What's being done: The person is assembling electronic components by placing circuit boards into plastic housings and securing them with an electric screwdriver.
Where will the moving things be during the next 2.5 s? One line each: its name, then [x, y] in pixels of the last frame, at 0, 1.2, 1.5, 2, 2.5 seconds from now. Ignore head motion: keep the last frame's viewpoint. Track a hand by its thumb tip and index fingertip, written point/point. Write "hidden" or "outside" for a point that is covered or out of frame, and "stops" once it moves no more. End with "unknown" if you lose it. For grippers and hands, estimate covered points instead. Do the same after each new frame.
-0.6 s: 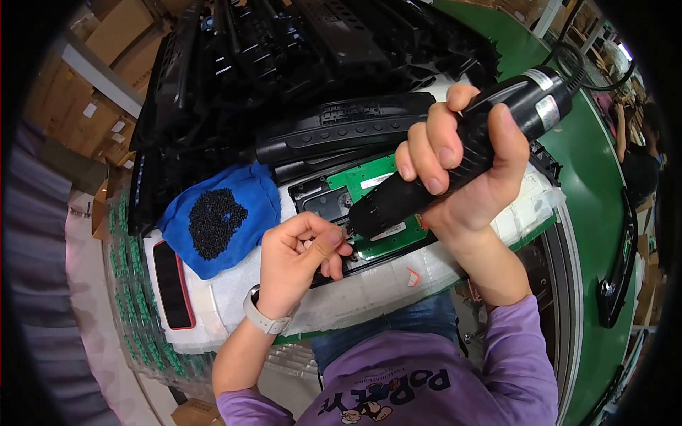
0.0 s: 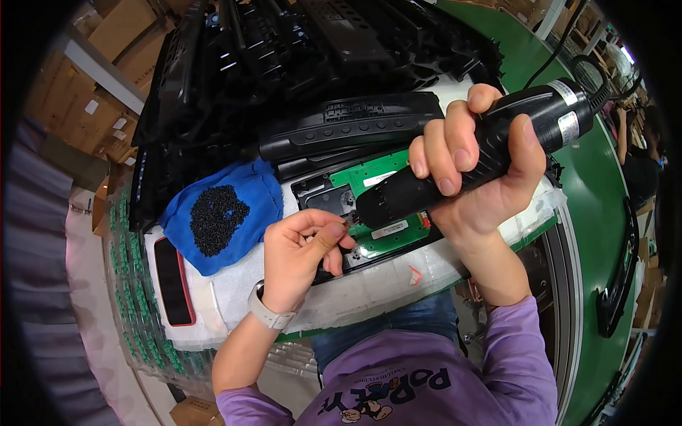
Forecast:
black electric screwdriver: [476, 152] [405, 141] [471, 129] [488, 146] [490, 152]
left hand: [340, 225]/[344, 223] [315, 209]/[329, 204] [308, 206]/[322, 208] [323, 214]/[333, 221] [340, 228]/[344, 227]
right hand: [531, 113]/[483, 96] [332, 217]/[342, 174] [441, 147]/[413, 126] [540, 116]/[498, 92] [531, 131]/[485, 110]

